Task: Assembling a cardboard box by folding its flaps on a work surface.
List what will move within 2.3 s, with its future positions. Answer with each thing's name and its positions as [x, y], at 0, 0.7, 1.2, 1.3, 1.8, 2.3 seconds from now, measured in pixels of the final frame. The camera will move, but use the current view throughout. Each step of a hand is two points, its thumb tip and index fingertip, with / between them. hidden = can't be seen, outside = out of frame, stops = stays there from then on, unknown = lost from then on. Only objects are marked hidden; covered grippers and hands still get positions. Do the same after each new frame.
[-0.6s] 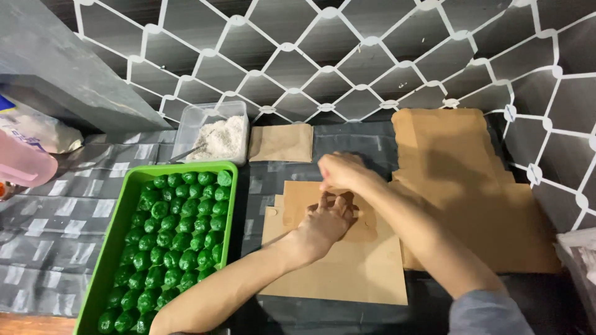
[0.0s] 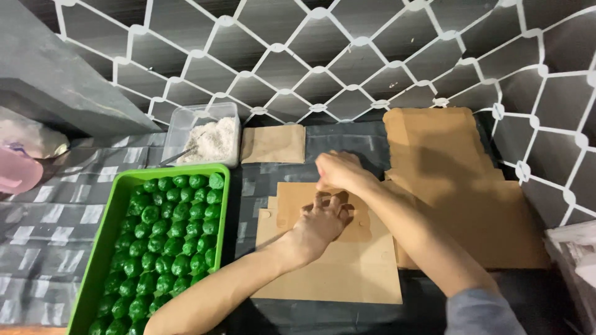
right hand: [320, 191]/[324, 181] [340, 187]/[346, 183] [294, 184]/[300, 177] [297, 185]/[303, 177] [341, 192]/[347, 188] [307, 187]/[312, 181]

